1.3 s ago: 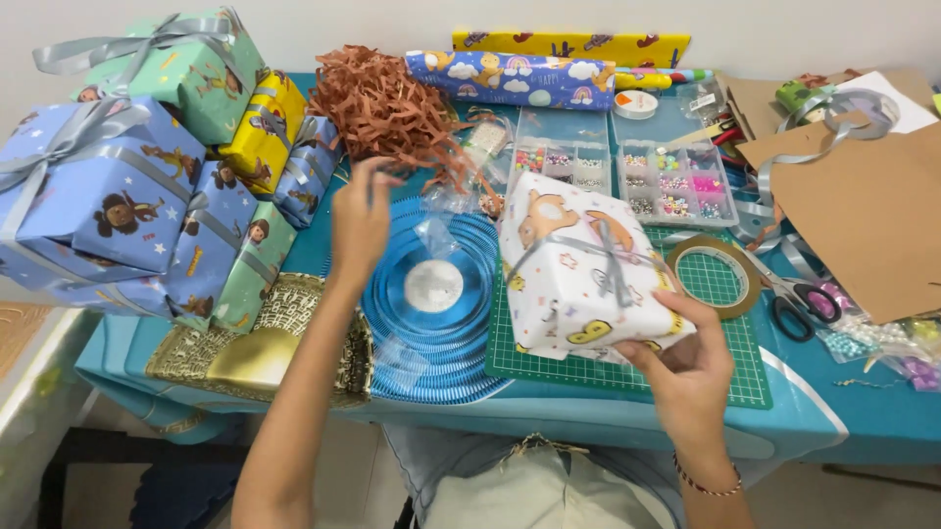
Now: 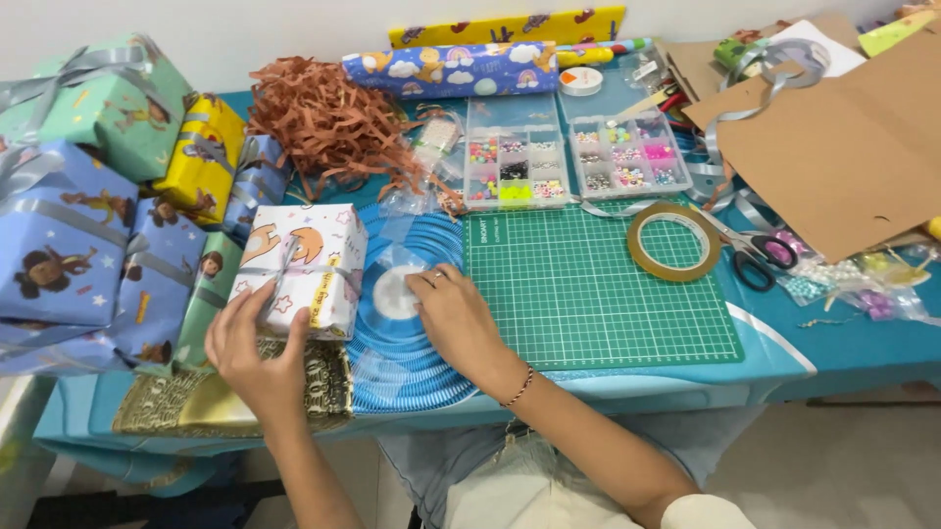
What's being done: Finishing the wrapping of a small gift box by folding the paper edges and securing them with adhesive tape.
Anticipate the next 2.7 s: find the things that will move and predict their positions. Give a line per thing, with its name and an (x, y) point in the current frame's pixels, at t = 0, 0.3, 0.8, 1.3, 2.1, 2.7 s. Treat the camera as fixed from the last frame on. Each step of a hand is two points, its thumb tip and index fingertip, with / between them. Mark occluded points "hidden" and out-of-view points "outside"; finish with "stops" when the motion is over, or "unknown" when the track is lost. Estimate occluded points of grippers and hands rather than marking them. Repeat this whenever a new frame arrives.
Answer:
small silver ribbon scrap: hidden hidden (432, 321) (473, 303) (542, 267) hidden
left hand: (308, 303)/(268, 289) (308, 308)/(272, 287) (306, 305)/(273, 286) (364, 330)/(349, 323) (534, 274)/(538, 260) (409, 233)/(408, 230)
right hand: (420, 307)/(408, 283) (436, 313)/(423, 297) (444, 339)/(437, 336) (487, 304)/(486, 296) (556, 262)/(547, 252) (735, 151)/(735, 142)

